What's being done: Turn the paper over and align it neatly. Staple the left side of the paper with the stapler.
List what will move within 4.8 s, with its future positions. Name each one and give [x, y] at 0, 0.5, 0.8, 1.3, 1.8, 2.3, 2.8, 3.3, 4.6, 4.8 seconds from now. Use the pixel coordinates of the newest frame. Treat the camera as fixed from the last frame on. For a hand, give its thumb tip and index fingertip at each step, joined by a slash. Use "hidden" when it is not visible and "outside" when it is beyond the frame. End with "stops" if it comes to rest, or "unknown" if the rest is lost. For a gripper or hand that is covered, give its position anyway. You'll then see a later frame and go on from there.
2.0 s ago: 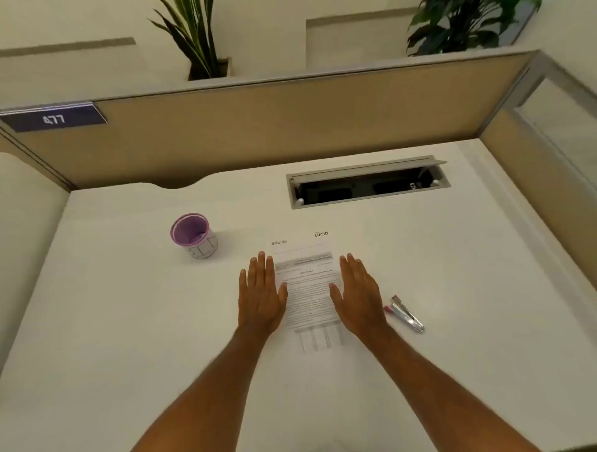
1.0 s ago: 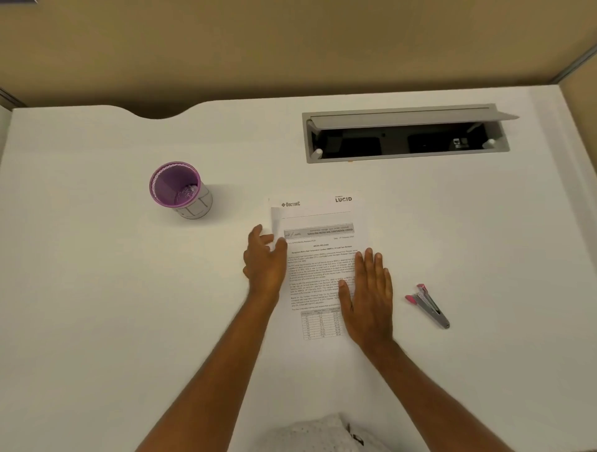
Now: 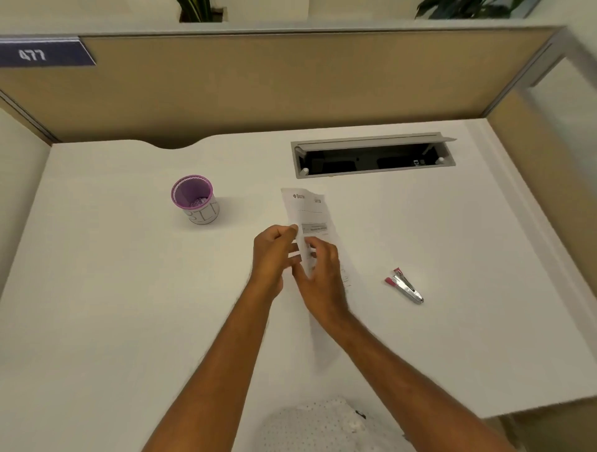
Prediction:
printed white paper sheets: [319, 266] [321, 292] [316, 307] [311, 324] [324, 330] [341, 330] [363, 308] [366, 303] [364, 308] [364, 307]
small silver and pink stapler: [406, 287] [406, 287] [406, 287] [406, 287] [402, 282] [383, 273] [347, 295] [340, 286] stops
left hand: [297, 226]/[300, 237] [292, 205]/[276, 188] [298, 240]/[284, 242] [313, 258]/[314, 247] [319, 263]/[317, 262] [313, 278]/[311, 278] [314, 279]/[314, 279] [322, 277]/[323, 277] [319, 275]/[318, 278] [318, 276]/[317, 279]
right hand: [291, 261]/[308, 239] [332, 256]/[326, 236] [338, 268]/[332, 258] [348, 273]/[340, 263] [400, 296]/[407, 277] [377, 281]/[390, 265] [339, 283]/[345, 278] [333, 286]/[337, 277] stops

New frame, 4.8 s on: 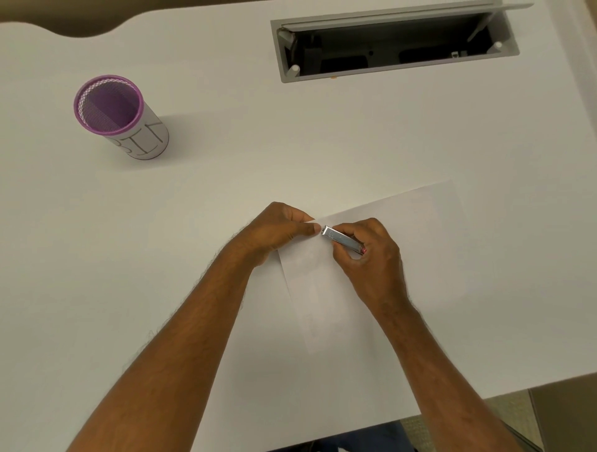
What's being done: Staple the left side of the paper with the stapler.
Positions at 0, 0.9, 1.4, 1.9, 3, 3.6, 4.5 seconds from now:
small silver and pink stapler: [344, 240] [345, 234] [350, 230] [347, 243] [340, 243] [349, 244] [360, 181]
right hand: [335, 242]/[339, 229] [334, 227]/[336, 224] [341, 223]/[340, 224] [341, 247]/[339, 233] [329, 250]/[327, 239] [338, 244]/[341, 232] [361, 178]/[358, 169]

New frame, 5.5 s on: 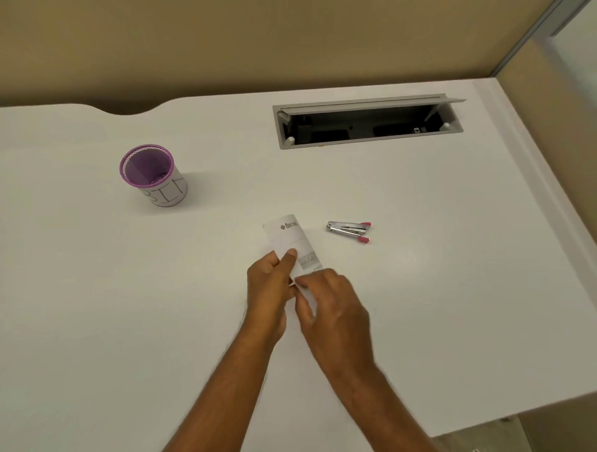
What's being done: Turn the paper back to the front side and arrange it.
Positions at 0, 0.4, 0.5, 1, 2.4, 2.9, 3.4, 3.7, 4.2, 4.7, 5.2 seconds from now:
printed white paper sheets: [303, 261] [320, 326] [329, 318] [325, 311] [329, 294] stops
small silver and pink stapler: [349, 230] [349, 230] [344, 228] [387, 224] [293, 280] [296, 278] [294, 276] [293, 275] [293, 272] [293, 269] [296, 267]
left hand: [291, 251]/[297, 250] [282, 255]/[292, 251] [292, 250]/[304, 245] [264, 254]/[273, 254] [273, 265]/[279, 265] stops
right hand: [292, 297]/[299, 280] [344, 240]/[347, 220] [346, 236]/[347, 228] [381, 232]/[394, 228] [288, 282]/[296, 271] [290, 279]/[297, 266] [288, 274]/[293, 264] [288, 270]/[292, 265] [289, 265]/[290, 265] [288, 263]/[289, 265] [292, 261]/[294, 262]

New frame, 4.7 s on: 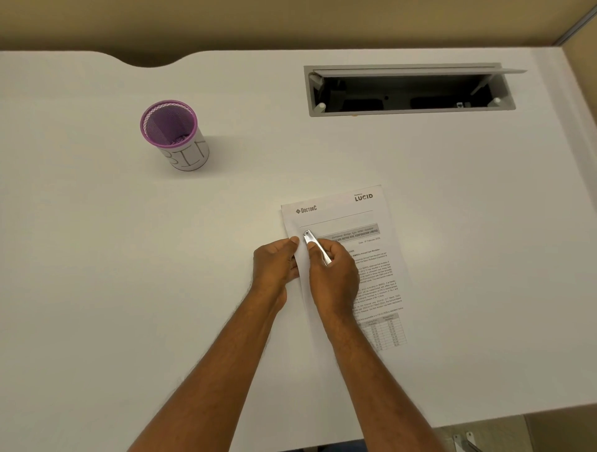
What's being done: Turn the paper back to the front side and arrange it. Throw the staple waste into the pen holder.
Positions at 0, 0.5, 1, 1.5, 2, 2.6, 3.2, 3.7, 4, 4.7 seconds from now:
printed white paper sheets: [353, 275] [355, 275] [344, 288] [335, 286] stops
small silver and pink stapler: [318, 247] [321, 245] [393, 243] [413, 239] stops
tiny metal staple: hidden hidden [302, 226] [302, 226] hidden hidden hidden [292, 223] [288, 216] [160, 104]
left hand: [293, 237]/[298, 240] [294, 238]/[299, 240] [291, 231]/[294, 251] [283, 227]/[282, 240] [294, 244]/[278, 224] [289, 253]/[273, 229] [288, 252]/[272, 229] [289, 252]/[273, 228] [287, 248]/[273, 226] [200, 138]/[140, 125]
right hand: [313, 240]/[313, 242] [317, 238]/[318, 239] [378, 246]/[393, 240] [399, 242]/[415, 231] [309, 229]/[310, 224] [299, 222]/[301, 223] [306, 225]/[298, 215] [302, 225]/[300, 223] [300, 218]/[297, 219] [182, 112]/[181, 112]

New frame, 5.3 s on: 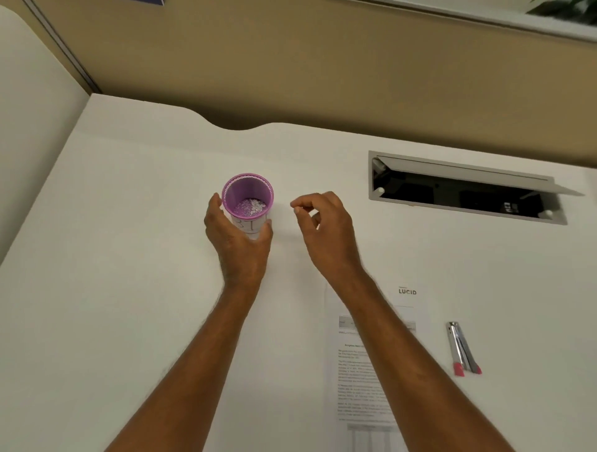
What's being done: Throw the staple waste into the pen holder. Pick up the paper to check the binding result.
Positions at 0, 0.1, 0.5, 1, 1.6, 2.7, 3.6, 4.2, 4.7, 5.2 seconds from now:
printed white paper sheets: [368, 373] [368, 373] [368, 373] [371, 367] [374, 368] [388, 342] [417, 320] [409, 314] [371, 345] [357, 350]
left hand: [269, 222]/[218, 202] [273, 243]/[228, 223] [362, 368]/[351, 331] [365, 374]/[351, 334] [366, 375]/[351, 333] [361, 299]/[343, 269] [410, 317]/[421, 298] [383, 294]/[405, 291] [348, 285]/[352, 293] [341, 289]/[342, 300]
right hand: [304, 214]/[299, 209] [340, 247]/[334, 240] [416, 369]/[430, 349] [419, 370]/[439, 373] [410, 362]/[434, 366] [459, 357]/[458, 341] [487, 347]/[505, 325] [474, 343]/[489, 326] [430, 358]/[435, 350] [453, 368]/[474, 358]

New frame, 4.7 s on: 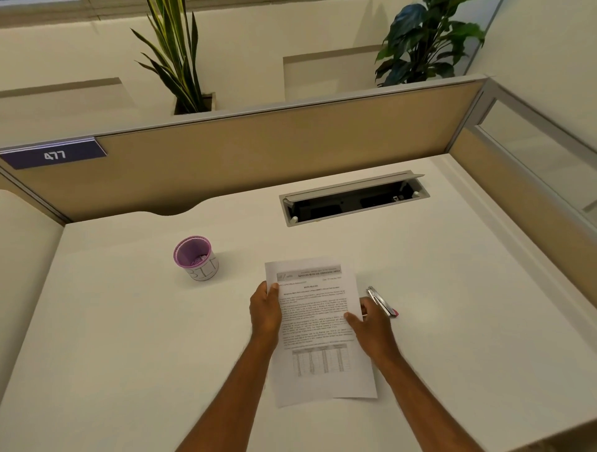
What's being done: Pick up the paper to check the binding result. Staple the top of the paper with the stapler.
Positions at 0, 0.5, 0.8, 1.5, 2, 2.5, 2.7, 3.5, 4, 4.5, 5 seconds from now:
printed white paper sheets: [317, 328] [314, 336] [313, 335] [312, 336] [311, 338] [312, 337] [311, 337] [311, 344] [311, 340] [313, 333] [308, 328]
small silver and pink stapler: [382, 303] [380, 305] [379, 301] [341, 291] [326, 263] [313, 269] [311, 277] [312, 282] [314, 279] [363, 270] [375, 300]
left hand: [273, 283]/[281, 290] [276, 291]/[282, 300] [274, 292]/[281, 298] [284, 285]/[289, 298] [286, 284]/[290, 298] [292, 284]/[295, 295] [294, 284]/[297, 294] [297, 287]/[298, 295] [295, 286]/[297, 295] [279, 291]/[285, 303] [271, 291]/[279, 300]
right hand: [346, 313]/[349, 307] [376, 319]/[389, 307] [375, 309]/[382, 301] [337, 248]/[334, 271] [314, 256]/[315, 255] [303, 279]/[300, 261] [301, 284]/[299, 268] [301, 286]/[303, 279] [302, 281]/[304, 272] [357, 276]/[361, 265] [370, 304]/[378, 294]

